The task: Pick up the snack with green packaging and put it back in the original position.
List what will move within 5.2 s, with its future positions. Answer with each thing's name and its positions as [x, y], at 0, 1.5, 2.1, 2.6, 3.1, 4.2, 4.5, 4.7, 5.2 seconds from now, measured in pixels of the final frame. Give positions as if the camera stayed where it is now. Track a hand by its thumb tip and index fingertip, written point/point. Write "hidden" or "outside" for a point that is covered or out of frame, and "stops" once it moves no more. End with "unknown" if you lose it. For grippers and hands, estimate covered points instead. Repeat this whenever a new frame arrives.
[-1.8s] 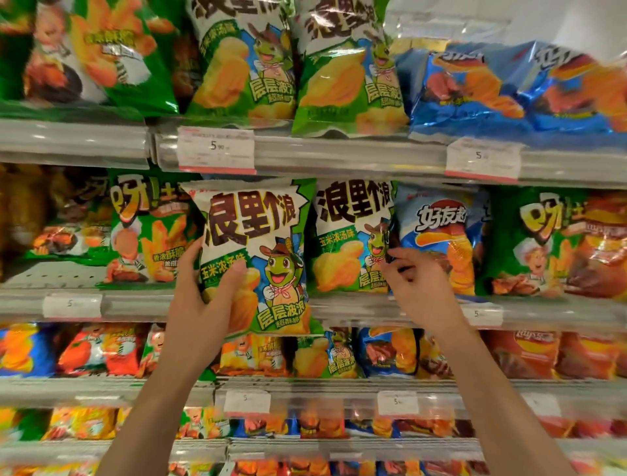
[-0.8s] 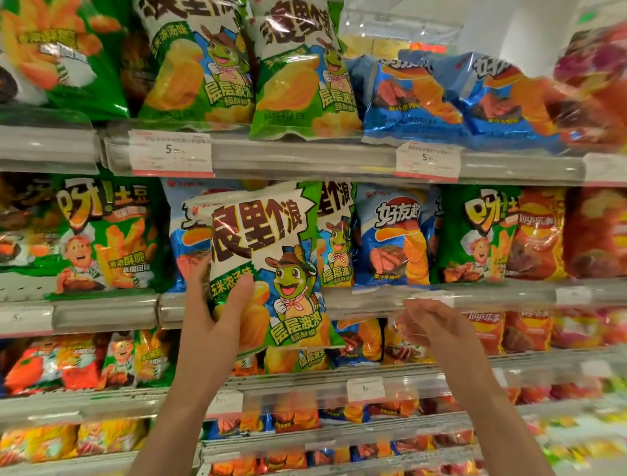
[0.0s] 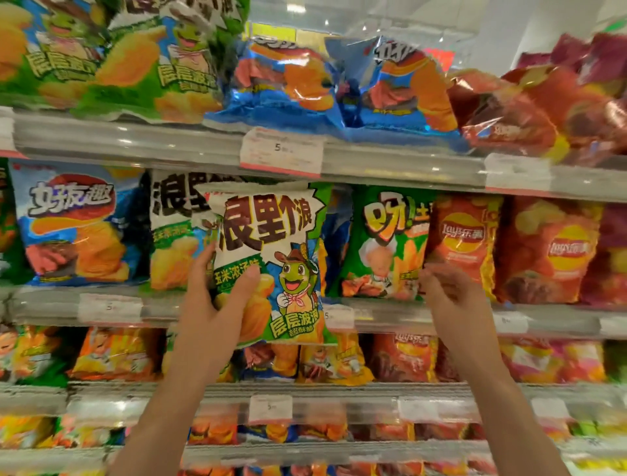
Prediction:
green and white corn chip bag with cartoon turtle: [268, 263] [349, 241] [352, 241] [372, 239] [378, 240] [394, 249] stops
green potato stick bag with cartoon chef: [387, 243] [479, 272] [468, 274] [470, 285] [474, 294] [50, 313] outside outside outside
left hand: [252, 267]/[218, 234] [372, 231]/[326, 210] [374, 235]/[329, 213] [399, 229]/[352, 210] [391, 249]/[357, 219] outside/[13, 279] outside outside outside
right hand: [425, 270]/[423, 266] [507, 283]/[490, 269] [497, 285]/[479, 272] [502, 295]/[482, 282] [509, 306]/[489, 292] [26, 333]/[114, 296] outside/[14, 303] [28, 283]/[27, 276] [42, 247]/[57, 219]

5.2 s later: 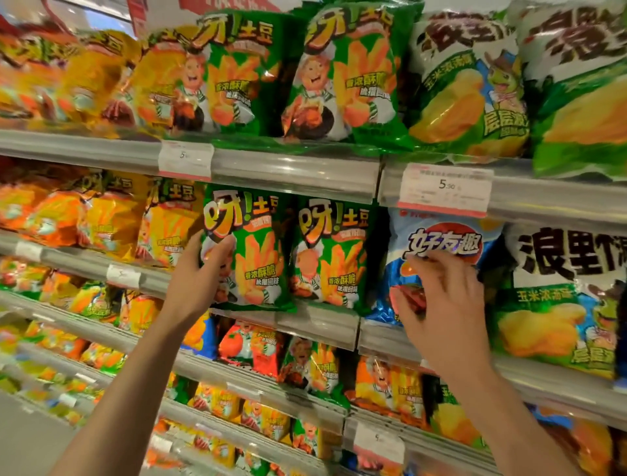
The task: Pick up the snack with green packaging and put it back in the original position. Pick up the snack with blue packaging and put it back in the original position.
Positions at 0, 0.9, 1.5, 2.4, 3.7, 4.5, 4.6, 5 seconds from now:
green potato stick bag with cartoon chef: [249, 249] [248, 237] stops
blue steak-flavor chip bag: [438, 267] [438, 267] [438, 267] [427, 270] outside outside outside outside
left hand: [230, 236]/[228, 232] [234, 226]/[237, 229] [308, 252]/[306, 246] [404, 256]/[379, 218] outside outside outside outside
right hand: [404, 289]/[417, 263] [394, 298]/[407, 266] [481, 289]/[493, 275] [457, 274]/[459, 264] outside outside outside outside

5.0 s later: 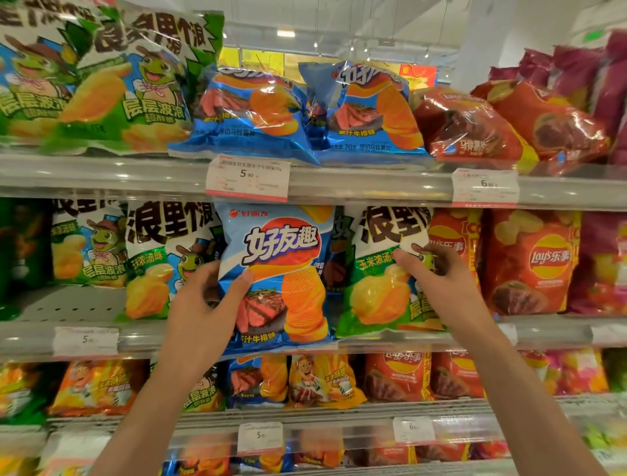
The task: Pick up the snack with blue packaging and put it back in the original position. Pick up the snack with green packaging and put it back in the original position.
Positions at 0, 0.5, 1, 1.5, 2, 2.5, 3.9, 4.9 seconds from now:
green and white corn chip bag with cartoon turtle: [392, 272] [442, 290] [438, 294] [424, 302] [339, 323] [174, 348] [84, 262] [87, 258]
blue steak-flavor chip bag: [278, 276] [337, 262] [364, 260] [369, 254] stops
left hand: [246, 272]/[241, 265] [318, 249]/[296, 262] [354, 258]/[328, 249] [340, 272]/[328, 248] [195, 326]/[194, 317] outside outside outside
right hand: [399, 252]/[419, 242] [465, 284]/[469, 272] [465, 291]/[472, 275] [455, 308]/[465, 281] [340, 330]/[358, 298] [85, 367]/[164, 327] outside/[50, 225] [31, 389]/[21, 390]

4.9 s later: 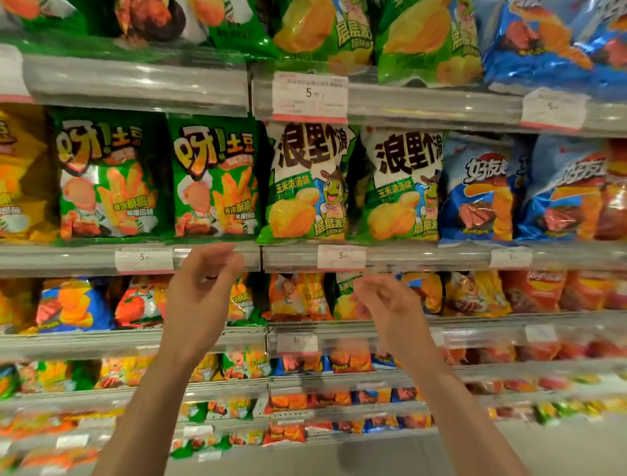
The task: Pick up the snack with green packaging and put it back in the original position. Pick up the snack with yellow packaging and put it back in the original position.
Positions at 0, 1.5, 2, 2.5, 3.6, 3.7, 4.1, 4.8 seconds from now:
yellow potato stick bag with cartoon chef: [476, 293] [476, 293] [488, 292] [495, 307] [336, 365] [301, 370] [143, 369] outside
left hand: [237, 258]/[236, 250] [456, 304]/[449, 297] [469, 290]/[459, 281] [489, 299]/[463, 291] [197, 448]/[185, 438] outside/[112, 473] outside outside
right hand: [359, 286]/[353, 286] [511, 288]/[502, 285] [502, 279]/[492, 273] [518, 308]/[497, 299] [348, 380]/[344, 355] [311, 390]/[311, 360] [138, 391]/[162, 350] outside

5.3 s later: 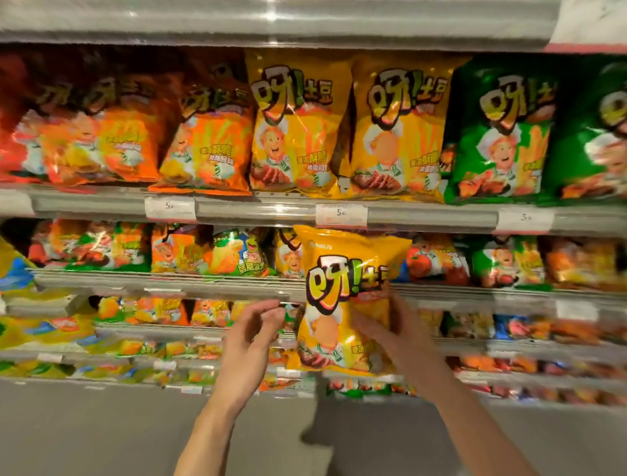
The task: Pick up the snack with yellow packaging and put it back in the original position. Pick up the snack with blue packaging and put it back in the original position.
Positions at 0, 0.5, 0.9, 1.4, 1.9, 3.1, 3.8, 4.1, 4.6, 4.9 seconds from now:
yellow potato stick bag with cartoon chef: [345, 301] [338, 297] [316, 278] [317, 276] [334, 280] [375, 255] [373, 256] stops
blue steak-flavor chip bag: [385, 256] [385, 256] [385, 256] [375, 254] [413, 264] [453, 283] [440, 280] [442, 293] [528, 341] outside
left hand: [280, 314]/[282, 307] [327, 306]/[318, 292] [313, 286]/[296, 271] [314, 284]/[303, 269] [329, 284]/[317, 269] [371, 248]/[358, 245] [372, 250]/[350, 241] [355, 270]/[349, 263] [405, 316]/[402, 309] [511, 321]/[506, 314]
right hand: [356, 319]/[361, 299] [344, 307]/[348, 289] [377, 264]/[382, 259] [375, 245]/[390, 241] [424, 258]/[434, 254] [464, 283]/[468, 275] [451, 283]/[451, 276] [451, 300]/[453, 294] [538, 357]/[537, 348] outside

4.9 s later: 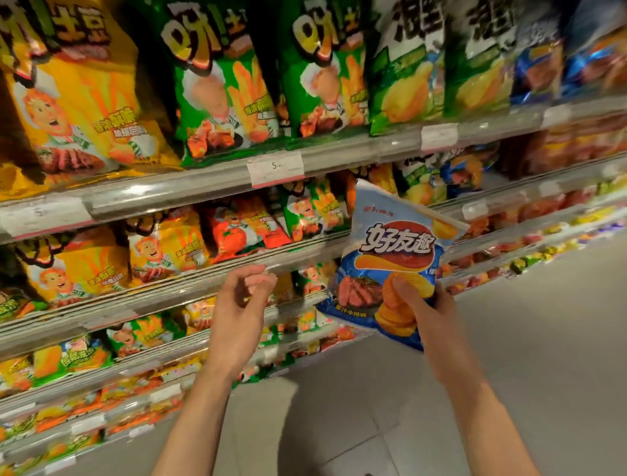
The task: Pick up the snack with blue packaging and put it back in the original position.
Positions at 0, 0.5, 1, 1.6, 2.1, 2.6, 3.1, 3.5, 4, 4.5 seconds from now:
blue steak-flavor chip bag: [392, 265] [516, 230] [553, 190] [555, 185] [528, 168] [509, 157] stops
left hand: [272, 276]/[270, 270] [420, 218]/[421, 213] [469, 171]/[469, 169] [495, 170]/[495, 167] [482, 169]/[460, 156] [483, 171]/[463, 157] [481, 173]/[462, 158] [482, 172]/[463, 155] [486, 182]/[471, 172] [444, 220]/[438, 212]
right hand: [397, 281]/[402, 270] [530, 239]/[522, 240] [567, 202]/[561, 197] [575, 194]/[560, 188] [540, 166]/[533, 166] [522, 151]/[516, 142] [518, 161]/[521, 144] [501, 171]/[504, 147] [533, 173]/[531, 171] [512, 206]/[510, 207]

